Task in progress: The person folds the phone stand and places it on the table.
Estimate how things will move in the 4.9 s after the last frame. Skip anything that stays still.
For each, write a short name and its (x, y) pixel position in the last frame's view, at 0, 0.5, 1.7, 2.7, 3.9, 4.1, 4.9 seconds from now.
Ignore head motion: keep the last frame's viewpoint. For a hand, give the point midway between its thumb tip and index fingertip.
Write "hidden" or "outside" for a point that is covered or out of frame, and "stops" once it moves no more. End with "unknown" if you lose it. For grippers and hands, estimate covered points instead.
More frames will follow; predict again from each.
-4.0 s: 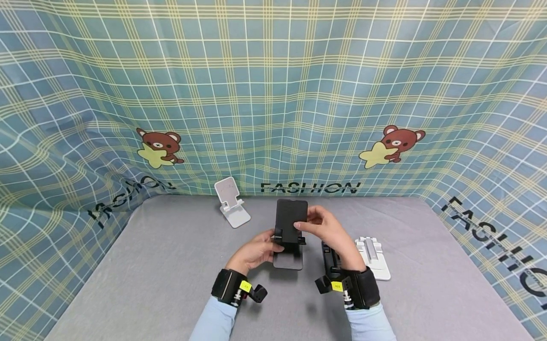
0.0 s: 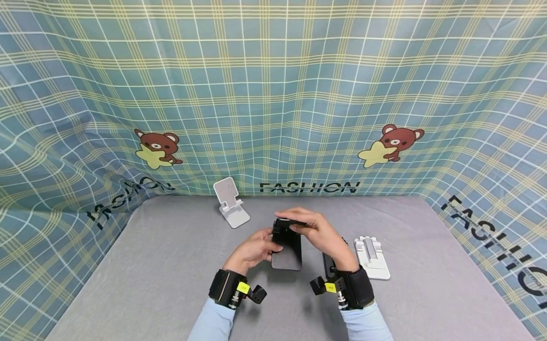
black folding phone stand: (287, 243) (287, 246) (275, 235) (282, 232) (289, 239) (294, 247) (300, 257)
left hand: (286, 242) (282, 238) (270, 229) (272, 224) (280, 237) (285, 246) (294, 257)
right hand: (285, 222) (281, 236) (296, 209) (293, 223) (298, 238) (304, 246) (309, 247)

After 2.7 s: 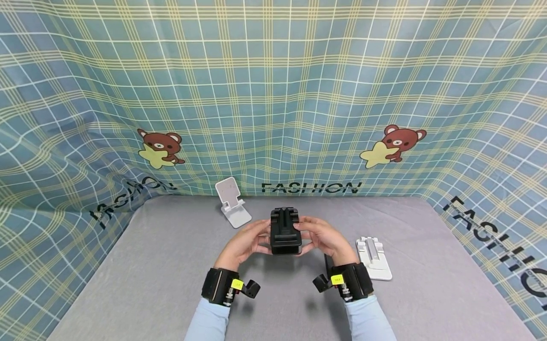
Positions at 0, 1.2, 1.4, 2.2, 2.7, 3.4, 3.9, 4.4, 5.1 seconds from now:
black folding phone stand: (285, 231) (294, 237) (298, 246) (303, 256) (302, 258) stops
left hand: (273, 224) (281, 237) (287, 246) (295, 257) (294, 258) (293, 258) (293, 258) (282, 246) (225, 205)
right hand: (295, 223) (300, 238) (305, 246) (311, 247) (310, 247) (310, 248) (310, 250) (309, 245) (265, 210)

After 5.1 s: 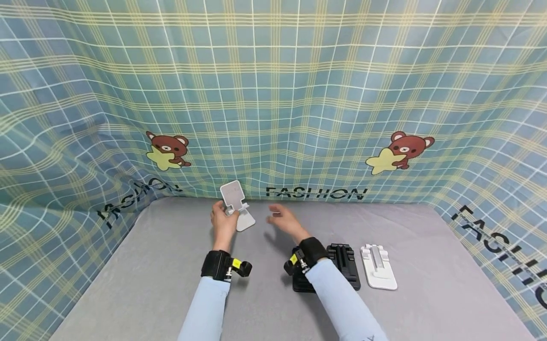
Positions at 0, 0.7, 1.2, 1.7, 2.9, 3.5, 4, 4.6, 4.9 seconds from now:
white folding phone stand: (237, 206) (236, 206) (236, 206) (240, 208) (284, 236) (291, 241) (295, 240) stops
left hand: (230, 207) (231, 203) (226, 199) (231, 202) (275, 222) (283, 227) (272, 220) (299, 248) (299, 249)
right hand: (269, 214) (245, 210) (247, 208) (254, 209) (306, 227) (289, 229) (292, 228) stops

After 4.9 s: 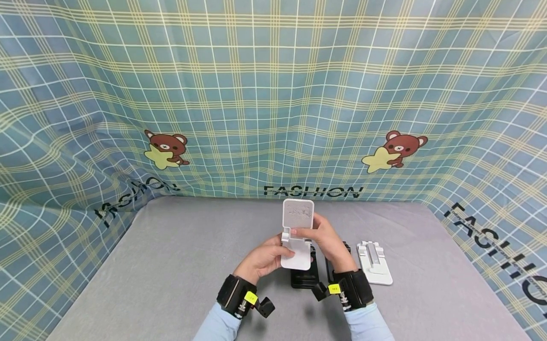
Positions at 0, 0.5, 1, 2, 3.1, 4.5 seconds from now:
white folding phone stand: (297, 235) (296, 234) (298, 236) (297, 238) (292, 241) (280, 232)
left hand: (297, 246) (296, 246) (297, 247) (298, 248) (292, 245) (278, 231)
right hand: (294, 223) (294, 226) (294, 225) (302, 207) (294, 223) (293, 220)

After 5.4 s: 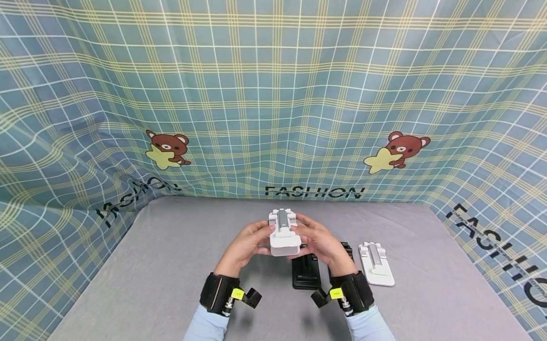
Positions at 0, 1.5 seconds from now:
white folding phone stand: (285, 232) (271, 255)
left hand: (275, 227) (264, 256)
right hand: (294, 221) (279, 249)

